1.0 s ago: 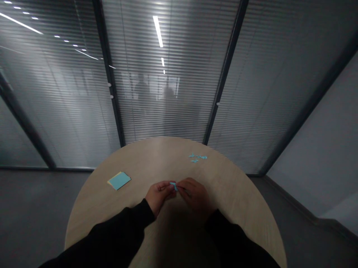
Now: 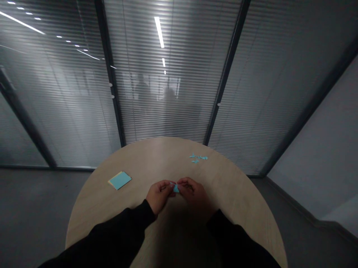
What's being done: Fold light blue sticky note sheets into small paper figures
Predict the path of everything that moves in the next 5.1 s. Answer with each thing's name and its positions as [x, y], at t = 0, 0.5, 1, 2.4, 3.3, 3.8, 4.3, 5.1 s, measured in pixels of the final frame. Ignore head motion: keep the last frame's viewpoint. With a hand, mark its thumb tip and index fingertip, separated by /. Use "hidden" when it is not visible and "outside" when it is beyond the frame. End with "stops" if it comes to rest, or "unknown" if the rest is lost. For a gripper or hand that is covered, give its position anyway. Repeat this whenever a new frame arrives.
left hand: [176, 185]/[176, 186] [178, 188]/[177, 187] [177, 189]/[179, 188] [181, 190]/[182, 195] [179, 188]/[178, 197] [177, 186]/[177, 188] [175, 183]/[173, 186] [179, 190]/[178, 186]
right hand: [178, 187]/[177, 186] [178, 186]/[178, 192] [178, 188]/[178, 193] [180, 185]/[180, 188] [179, 186]/[180, 191] [177, 189]/[180, 194] [174, 193]/[175, 195] [178, 187]/[178, 190]

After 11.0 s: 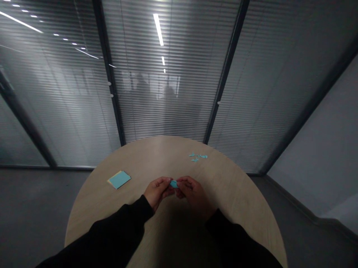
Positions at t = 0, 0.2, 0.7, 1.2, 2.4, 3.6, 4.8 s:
left hand: [171, 179]/[173, 182] [171, 179]/[173, 181] [171, 179]/[172, 181] [175, 184]/[173, 181] stops

